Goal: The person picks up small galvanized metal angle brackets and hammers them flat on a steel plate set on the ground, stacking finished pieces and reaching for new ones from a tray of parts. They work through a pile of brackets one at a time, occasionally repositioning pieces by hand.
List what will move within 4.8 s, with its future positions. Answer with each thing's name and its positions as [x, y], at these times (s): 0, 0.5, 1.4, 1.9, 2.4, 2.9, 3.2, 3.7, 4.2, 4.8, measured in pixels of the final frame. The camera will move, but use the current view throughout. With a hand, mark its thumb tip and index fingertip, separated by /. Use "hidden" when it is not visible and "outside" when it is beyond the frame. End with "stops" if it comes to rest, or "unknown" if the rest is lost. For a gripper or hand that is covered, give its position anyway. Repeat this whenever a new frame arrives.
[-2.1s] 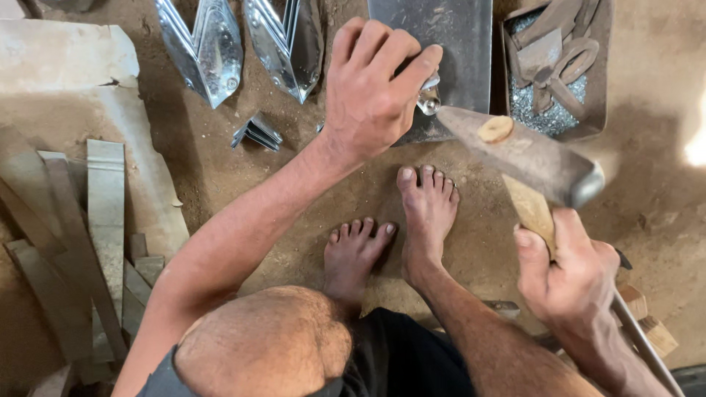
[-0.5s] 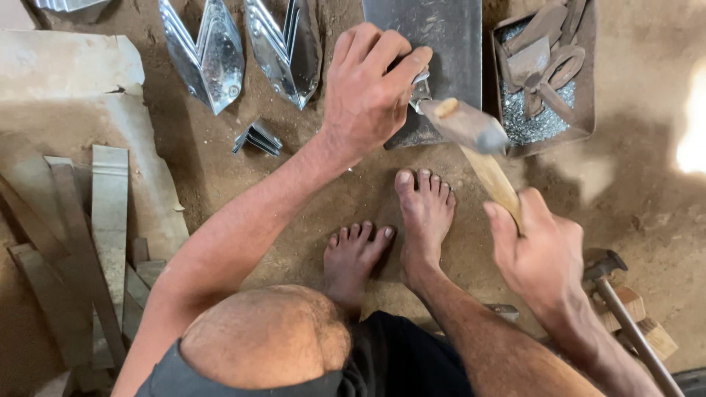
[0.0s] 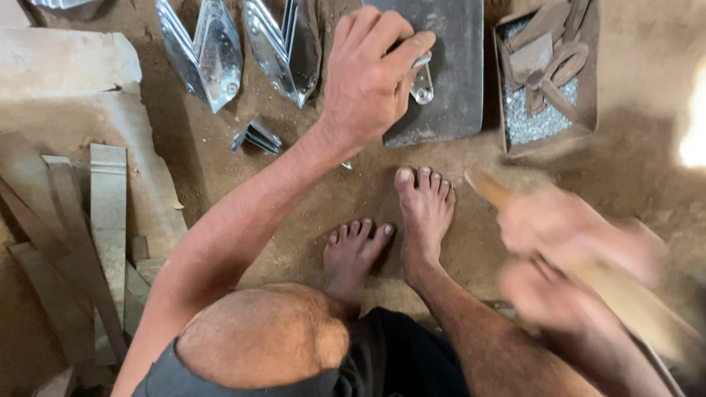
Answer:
wooden-handled cross-peen hammer: [612, 289] [465, 223] [465, 223] [465, 223] [465, 223] [488, 216] [511, 189] [499, 175] [548, 224] [483, 221]
galvanized metal angle bracket: [420, 77] [415, 88] [412, 88] [418, 70] [425, 73] [429, 93] [428, 92] [428, 92] [429, 83] [382, 131]
left hand: [416, 65]/[428, 37] [397, 74]/[400, 48] [407, 70]/[408, 55] [420, 53]/[418, 33] [424, 55]/[422, 42] [411, 78]/[430, 53] [412, 77]/[432, 53] [415, 79]/[431, 57] [419, 65]/[432, 47] [369, 135]/[384, 120]
right hand: [505, 252]/[525, 244] [512, 219]/[506, 208] [497, 209]/[495, 205] [490, 171]/[490, 157] [484, 160]/[483, 156] [496, 261]/[510, 258] [496, 207]/[513, 188] [498, 213]/[515, 211] [509, 223]/[536, 216] [487, 229]/[492, 230]

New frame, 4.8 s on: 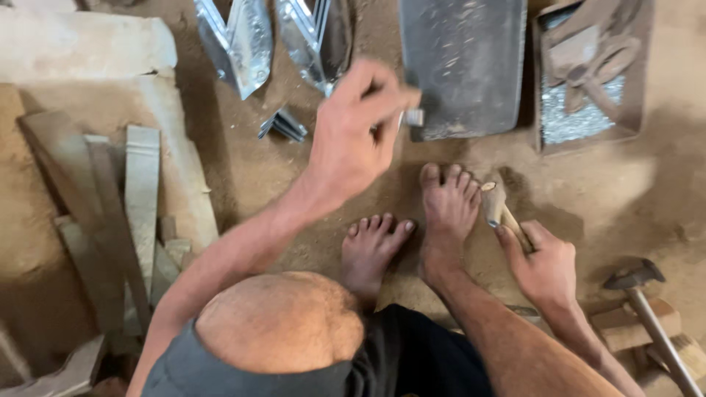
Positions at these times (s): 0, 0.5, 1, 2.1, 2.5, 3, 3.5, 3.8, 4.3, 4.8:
wooden-handled cross-peen hammer: [507, 221] [500, 217] [491, 207] [560, 206] [576, 235] [504, 153] [506, 217] [506, 217] [506, 217] [523, 216]
galvanized metal angle bracket: [406, 116] [368, 143] [370, 163] stops
galvanized metal angle bracket: hidden [331, 36] hidden [457, 89] [457, 85] [457, 75] [450, 78] [449, 68] [472, 51] [475, 83]
left hand: [392, 122]/[408, 106] [377, 155]/[371, 115] unknown
right hand: [510, 229]/[517, 230] [495, 200]/[499, 194] [479, 163]/[497, 142] [530, 214]/[540, 203] [532, 235]/[562, 247] [495, 182]/[509, 174] [524, 214]/[522, 208] [501, 151]/[499, 146] [524, 140]/[522, 135] [528, 261]/[541, 265]

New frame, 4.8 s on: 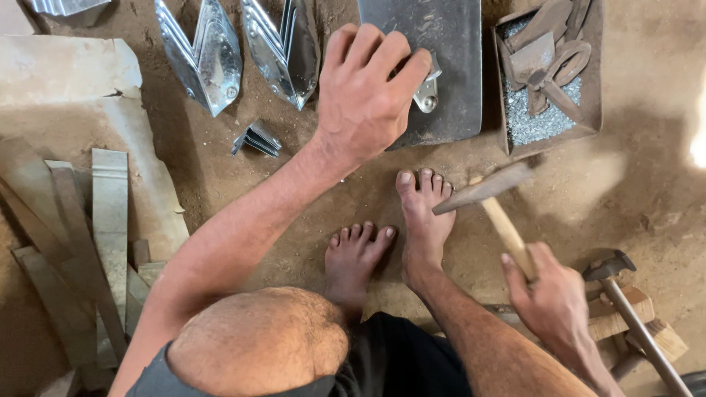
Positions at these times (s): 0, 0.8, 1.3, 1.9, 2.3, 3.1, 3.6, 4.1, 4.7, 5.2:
wooden-handled cross-peen hammer: [496, 216] [498, 163] [615, 252] [475, 224] [475, 224] [483, 220] [491, 152] [529, 188] [495, 181] [467, 229]
galvanized metal angle bracket: [427, 88] [424, 89] [421, 73] [335, 190] [337, 184] stops
galvanized metal angle bracket: [303, 55] [303, 55] [303, 55] [303, 55] [347, 58] [427, 65] [432, 87] [432, 89] [431, 82] [415, 79]
left hand: [407, 76]/[422, 54] [405, 78]/[423, 54] [404, 61]/[420, 38] [339, 189]/[347, 175] [386, 52]/[357, 19] [432, 42]/[423, 29] [420, 78]/[431, 58] [420, 74]/[432, 53] [434, 64]/[438, 36] [402, 69]/[426, 54]
right hand: [505, 261]/[518, 264] [505, 199]/[526, 203] [530, 232]/[527, 218] [506, 218]/[503, 209] [469, 156]/[471, 155] [484, 255]/[495, 269] [506, 206]/[527, 204] [525, 217]/[541, 210] [489, 203]/[513, 205] [539, 205]/[537, 197]

